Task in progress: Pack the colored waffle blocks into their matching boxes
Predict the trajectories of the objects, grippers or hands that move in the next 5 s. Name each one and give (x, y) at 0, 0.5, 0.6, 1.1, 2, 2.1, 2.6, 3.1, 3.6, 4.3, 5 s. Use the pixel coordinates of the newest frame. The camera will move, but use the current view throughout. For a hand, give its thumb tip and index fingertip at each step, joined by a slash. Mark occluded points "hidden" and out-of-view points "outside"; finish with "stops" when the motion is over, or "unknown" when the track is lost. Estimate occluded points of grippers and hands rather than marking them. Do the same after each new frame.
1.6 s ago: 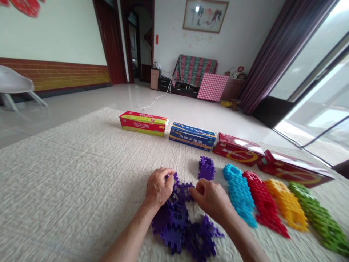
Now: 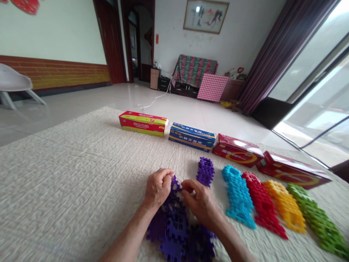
purple open-frame waffle block: (174, 202) (172, 206) (173, 202) (205, 183) (205, 184) (205, 184) (205, 184) hidden hidden hidden hidden
purple window waffle block: (178, 224) (178, 224) (178, 224) (178, 224) (178, 224) (178, 224) (189, 213) (204, 183) stops
purple window waffle block: (201, 247) (201, 247) (201, 247) (201, 247) (201, 247) (201, 247) (201, 247) (201, 247) (201, 247) (196, 239) (201, 260)
left hand: (168, 175)/(175, 174) (166, 175)/(173, 173) (167, 175)/(173, 173) (169, 176)/(174, 174) (168, 175)/(173, 173) (168, 175)/(173, 173) (169, 176)/(174, 173) (168, 176)/(174, 174) (168, 175)/(172, 173) (158, 198)/(167, 189) (173, 198)/(178, 196)
right hand: (185, 192)/(181, 190) (177, 207)/(176, 200) (179, 206)/(176, 197) (209, 183)/(209, 181) (188, 216)/(183, 201) (184, 238)/(178, 210) (189, 224)/(187, 201) (201, 191)/(203, 174) (213, 213)/(208, 198) (215, 243)/(211, 225) (215, 241)/(209, 228)

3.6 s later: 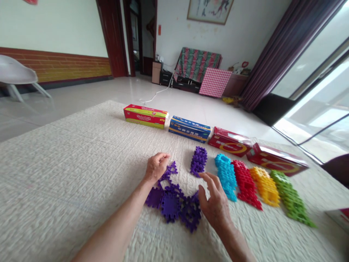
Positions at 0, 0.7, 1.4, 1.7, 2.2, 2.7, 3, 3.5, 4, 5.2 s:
purple solid waffle block: (171, 205) (171, 205) (171, 205) (171, 205) (171, 205) (171, 205) (173, 217) (199, 170) stops
purple open-frame waffle block: hidden hidden hidden hidden hidden hidden hidden (165, 185) (165, 185) (161, 175)
purple window waffle block: (191, 215) (192, 213) (195, 227) stops
left hand: (167, 159)/(171, 158) (158, 176)/(166, 170) (170, 176)/(175, 175) (166, 169)/(170, 168) (165, 169)/(169, 167) (165, 170)/(169, 166) (166, 170)/(170, 167) (166, 170)/(170, 167) (167, 170)/(170, 168) (158, 171)/(166, 164)
right hand: (202, 186)/(199, 175) (202, 207)/(200, 195) (202, 206)/(198, 198) (203, 208)/(200, 198) (201, 202)/(200, 197) (179, 230)/(176, 210) (180, 230)/(175, 218) (204, 175)/(204, 167) (201, 175)/(200, 165) (179, 199)/(175, 180)

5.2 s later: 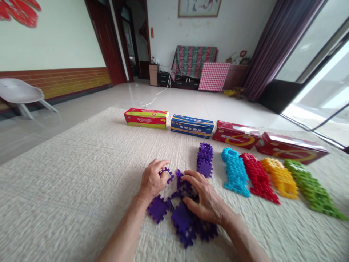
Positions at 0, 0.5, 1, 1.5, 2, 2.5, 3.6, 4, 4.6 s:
purple open-frame waffle block: (166, 175) (177, 176) (181, 174) (184, 175) (204, 170) stops
purple window waffle block: (207, 229) (207, 229) (207, 229) (207, 229) (207, 229) (207, 229) (209, 228) (213, 226) (217, 219)
left hand: (163, 172)/(170, 164) (171, 171)/(176, 162) (177, 171)/(178, 161) (180, 172)/(180, 161) (162, 163)/(164, 158) (167, 166)/(169, 162) (172, 194)/(177, 185) (172, 192)/(175, 182) (174, 195)/(174, 185)
right hand: (187, 199)/(181, 179) (183, 188)/(184, 172) (187, 183)/(186, 168) (188, 183)/(185, 167) (206, 178)/(205, 162) (195, 186)/(190, 181) (200, 222)/(200, 197) (205, 221)/(204, 194) (220, 231)/(211, 205)

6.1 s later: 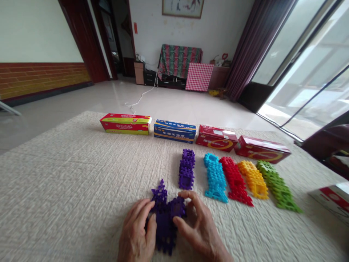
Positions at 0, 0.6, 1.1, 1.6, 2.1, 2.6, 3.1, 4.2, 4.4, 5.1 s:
purple window waffle block: (177, 208) (180, 211) (189, 191) (185, 185) (185, 185) (185, 185) hidden hidden hidden hidden
purple solid waffle block: (164, 226) (164, 226) (164, 226) (161, 225) (158, 227) (156, 221) (178, 195) (184, 191) stops
purple solid waffle block: hidden hidden hidden hidden hidden hidden hidden (136, 235) (137, 241) (150, 225)
left hand: (151, 214)/(153, 202) (151, 213)/(154, 203) (151, 214)/(154, 203) (147, 229)/(155, 206) (146, 239)/(154, 213) (143, 233)/(151, 209) (143, 219)/(144, 195) (126, 238)/(137, 205) (126, 233)/(137, 204) (141, 220)/(144, 205)
right hand: (180, 218)/(182, 198) (186, 225)/(179, 209) (191, 198)/(190, 188) (177, 215)/(172, 209) (172, 215)/(166, 206) (172, 227)/(163, 211) (183, 210)/(180, 194) (166, 225)/(160, 208) (165, 219)/(160, 204) (161, 237)/(159, 213)

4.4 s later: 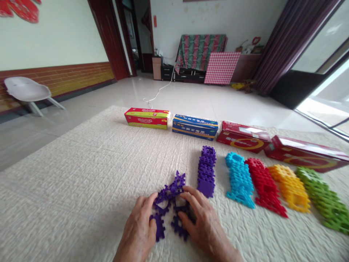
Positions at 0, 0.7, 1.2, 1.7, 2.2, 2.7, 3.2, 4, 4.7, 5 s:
purple solid waffle block: (158, 226) (170, 215) (175, 215) (179, 205) (175, 198) (181, 198) (207, 190) stops
left hand: (148, 217)/(157, 193) (162, 208)/(164, 196) (170, 205)/(174, 204) (174, 202)/(176, 197) (175, 202)/(175, 200) (182, 203)/(183, 201) (164, 195)/(161, 190) (166, 208)/(176, 199) (170, 201)/(178, 196) (174, 201)/(181, 192)
right hand: (184, 212)/(180, 197) (182, 228)/(182, 205) (184, 216)/(182, 211) (188, 210)/(187, 195) (182, 216)/(184, 194) (184, 214)/(184, 196) (210, 201)/(207, 185) (190, 215)/(180, 203) (192, 214)/(186, 199) (192, 207)/(185, 201)

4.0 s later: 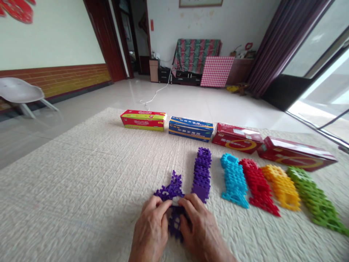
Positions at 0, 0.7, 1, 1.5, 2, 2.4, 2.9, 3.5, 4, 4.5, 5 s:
purple arch waffle block: (176, 203) (175, 199) (178, 204) (200, 198) (201, 196) (201, 196) hidden hidden hidden hidden hidden
purple open-frame waffle block: (156, 200) (156, 200) (156, 200) (156, 200) (156, 200) (159, 200) (181, 198) (197, 204) (201, 201) stops
purple window waffle block: (176, 226) (176, 226) (176, 226) (176, 226) (176, 226) (176, 226) (176, 226) (176, 226) (176, 226) (176, 226) (180, 232)
left hand: (162, 210)/(172, 201) (166, 203)/(174, 198) (170, 203)/(177, 194) (184, 214)/(191, 199) (176, 209)/(183, 196) (155, 209)/(159, 196) (178, 206)/(183, 197) (184, 207)/(190, 201) (186, 210)/(192, 197) (164, 196)/(168, 191) (172, 175)/(178, 170)
right hand: (186, 217)/(176, 205) (187, 216)/(181, 201) (188, 209)/(181, 202) (210, 198)/(206, 197) (211, 198)/(210, 190) (198, 208)/(191, 207) (194, 206)/(191, 192) (207, 203)/(206, 202) (208, 200)/(208, 196) (193, 222)/(186, 217) (184, 247)/(171, 226)

